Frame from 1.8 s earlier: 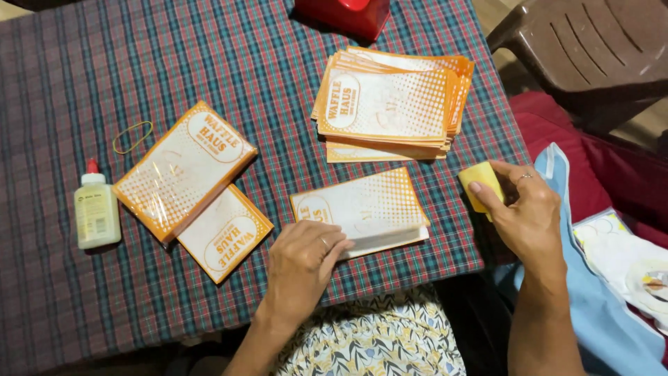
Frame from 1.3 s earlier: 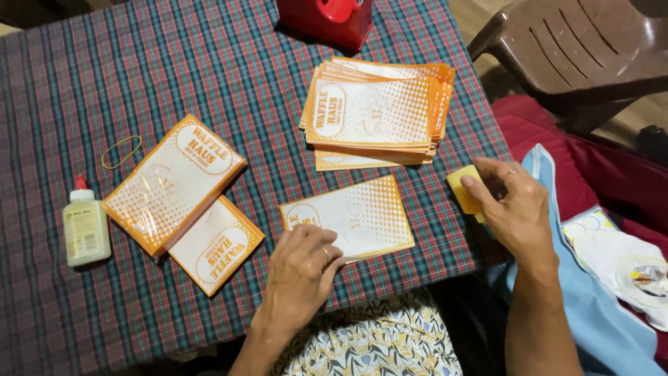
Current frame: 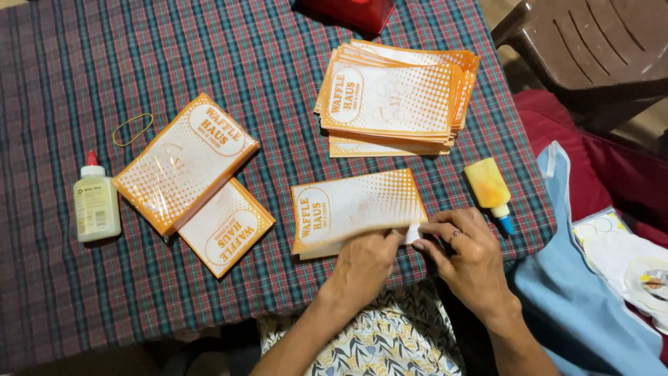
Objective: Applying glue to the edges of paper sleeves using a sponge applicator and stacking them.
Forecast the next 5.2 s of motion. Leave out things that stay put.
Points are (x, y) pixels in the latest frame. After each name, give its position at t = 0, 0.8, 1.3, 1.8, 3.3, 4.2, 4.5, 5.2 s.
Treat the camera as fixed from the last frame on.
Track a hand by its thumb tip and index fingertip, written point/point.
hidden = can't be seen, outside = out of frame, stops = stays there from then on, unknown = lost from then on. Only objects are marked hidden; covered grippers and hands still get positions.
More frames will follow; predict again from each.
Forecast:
orange and white paper sleeve: (358, 211) (354, 215) (355, 217) (353, 219) (353, 226) (352, 222) (350, 220) (346, 201)
left hand: (384, 250)/(397, 237) (413, 252)/(411, 202) (410, 273)/(412, 204) (426, 245)/(393, 232) (406, 241)/(394, 221) (399, 234)/(378, 237) (396, 240)/(377, 233) (395, 240)/(380, 187)
right hand: (415, 242)/(424, 225) (426, 223)/(421, 222) (419, 253)/(421, 221) (426, 289)/(415, 256) (419, 287)/(417, 259) (440, 239)/(433, 233) (463, 222)/(457, 223) (466, 194)/(493, 173)

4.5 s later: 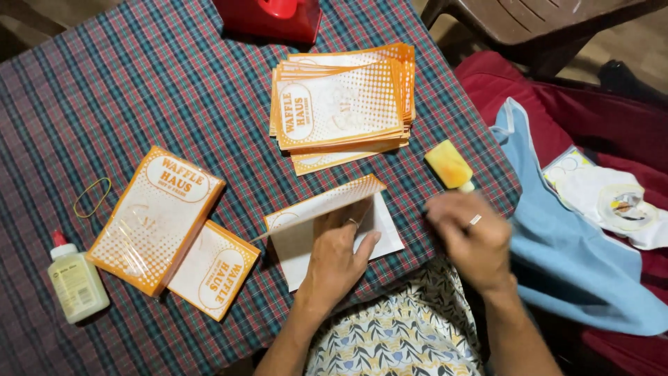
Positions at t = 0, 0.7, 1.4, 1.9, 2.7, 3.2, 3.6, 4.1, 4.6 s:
yellow glue bottle with blue tip: (451, 167) (447, 164) (410, 177) (404, 166) (442, 231) (389, 247) (318, 278) (429, 205) (449, 187)
orange and white paper sleeve: (332, 229) (323, 213) (316, 203) (326, 222) (327, 223) (326, 223) (319, 201) (325, 228) (330, 231)
left hand: (379, 237)/(360, 234) (378, 238)/(352, 191) (370, 251)/(347, 188) (380, 275)/(347, 197) (369, 252)/(351, 196) (342, 246)/(347, 201) (338, 220)/(349, 201) (354, 247)/(366, 238) (329, 275)/(324, 268)
right hand: (434, 209)/(428, 212) (433, 178)/(453, 152) (405, 185)/(415, 162) (403, 173)/(412, 156) (438, 237)/(444, 217) (384, 254)/(388, 236) (311, 284)/(307, 267) (437, 200)/(451, 177) (419, 227)/(410, 223)

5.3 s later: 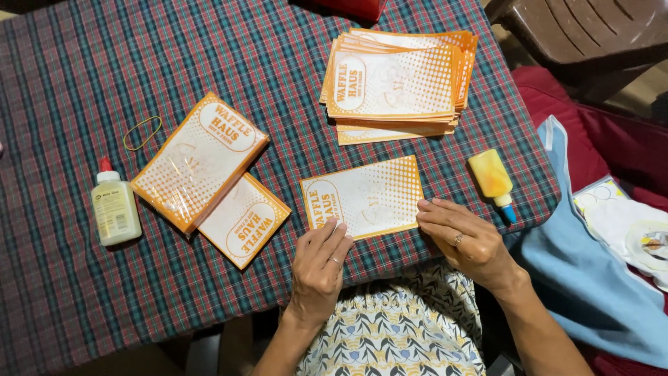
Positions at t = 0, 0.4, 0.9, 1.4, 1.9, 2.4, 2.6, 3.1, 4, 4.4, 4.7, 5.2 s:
orange and white paper sleeve: (363, 201) (363, 201) (363, 201) (364, 201) (362, 201) (364, 202) (363, 201) (364, 202) (364, 202) (376, 212) (293, 204) (275, 211)
small stack of paper sleeves: (243, 219) (243, 219) (243, 219) (243, 219) (243, 219) (243, 219) (243, 219) (243, 219) (243, 219) (243, 219) (243, 219) (224, 210)
left hand: (337, 241)/(353, 238) (333, 243)/(353, 238) (332, 247)/(349, 238) (330, 244)/(344, 236) (338, 246)/(343, 237) (343, 257)/(341, 240) (371, 238)/(352, 253) (367, 209)/(378, 163) (362, 201)/(316, 175) (357, 196)/(362, 171) (263, 186)/(247, 175) (217, 222)/(169, 230)
right hand: (424, 233)/(420, 224) (422, 232)/(420, 225) (419, 232)/(418, 225) (420, 231)/(419, 224) (417, 222)/(417, 218) (418, 223)/(405, 161) (420, 223)/(404, 163) (419, 226)/(401, 162) (395, 196)/(402, 170) (400, 165)/(391, 155) (413, 119)/(407, 98) (373, 148)/(366, 129)

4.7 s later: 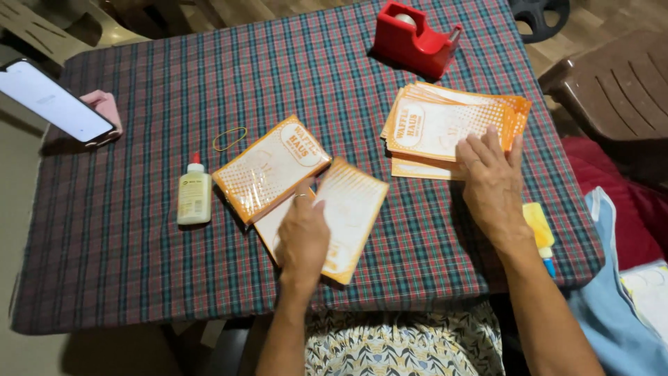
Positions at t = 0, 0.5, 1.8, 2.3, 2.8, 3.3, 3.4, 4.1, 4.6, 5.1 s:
orange and white paper sleeve: (342, 219) (326, 223) (359, 231) (327, 246) (315, 238) stops
orange and white paper sleeve: (445, 129) (445, 129) (445, 129) (445, 129) (445, 129) (448, 134) (447, 139) (423, 224) stops
plastic-wrapped pack of sleeves: (272, 169) (269, 166) (271, 132) (270, 124) stops
small stack of paper sleeves: (278, 225) (280, 214) (262, 190) (244, 176) stops
left hand: (321, 198)/(308, 187) (276, 222)/(237, 220) (242, 184)/(213, 158) (261, 167)/(239, 151) (364, 239)/(337, 195) (382, 230)/(349, 197) (390, 228)/(368, 205) (428, 264)/(424, 245) (434, 262)/(431, 245) (438, 264)/(430, 245)
right hand: (463, 163)/(460, 145) (424, 182)/(420, 165) (396, 225)/(399, 223) (355, 229)/(355, 209) (458, 161)/(450, 146) (477, 155)/(460, 156) (466, 153)/(463, 163) (500, 257)/(491, 237) (497, 255)/(484, 231) (494, 251)/(484, 232)

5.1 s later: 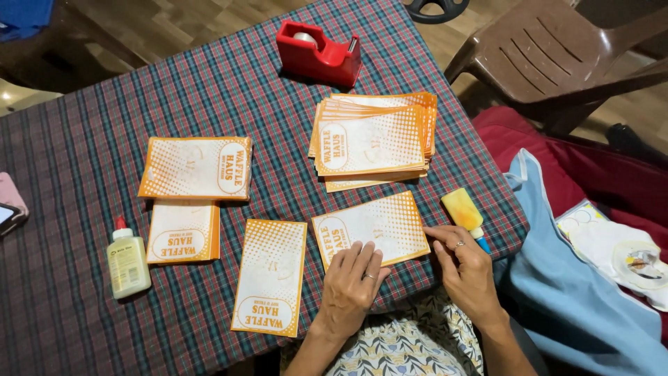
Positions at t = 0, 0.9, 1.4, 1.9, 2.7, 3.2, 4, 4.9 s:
left hand: (392, 268)/(379, 253) (389, 265)/(377, 252) (388, 266)/(378, 250) (391, 265)/(380, 249) (388, 266)/(381, 253) (393, 263)/(384, 248) (453, 307)/(441, 288) (405, 223)/(412, 219)
right hand: (438, 243)/(426, 227) (412, 248)/(423, 230) (430, 252)/(427, 231) (435, 253)/(427, 231) (450, 248)/(436, 240) (441, 257)/(426, 228) (434, 241)/(411, 222) (431, 256)/(433, 252)

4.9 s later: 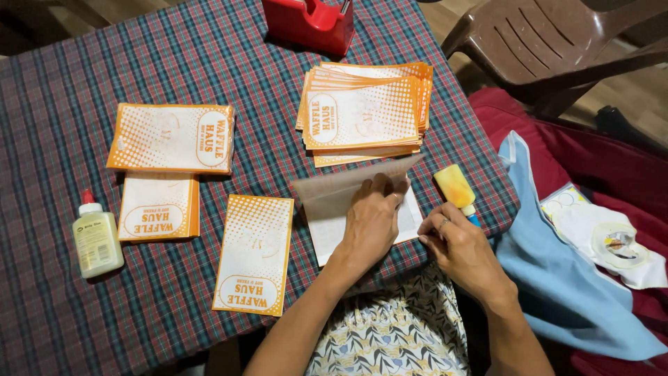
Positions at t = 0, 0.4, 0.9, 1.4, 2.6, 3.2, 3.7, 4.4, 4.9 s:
yellow glue bottle with blue tip: (456, 189) (456, 189) (456, 189) (456, 189) (456, 189) (456, 176) (441, 171) (480, 216) (461, 223)
orange and white paper sleeve: (358, 209) (359, 196) (359, 196) (361, 195) (363, 204) (358, 193) stops
left hand: (395, 203)/(402, 199) (405, 198)/(405, 179) (411, 208)/(405, 174) (419, 207)/(407, 173) (418, 267)/(405, 180) (407, 233)/(390, 179) (412, 260)/(390, 183) (414, 252)/(391, 187) (396, 247)/(387, 184)
right hand: (421, 237)/(422, 233) (420, 239)/(426, 224) (427, 234)/(425, 218) (432, 235)/(428, 232) (430, 244)/(434, 209) (452, 179)/(462, 161) (439, 176)/(449, 160) (484, 221)/(493, 203) (460, 229)/(469, 213)

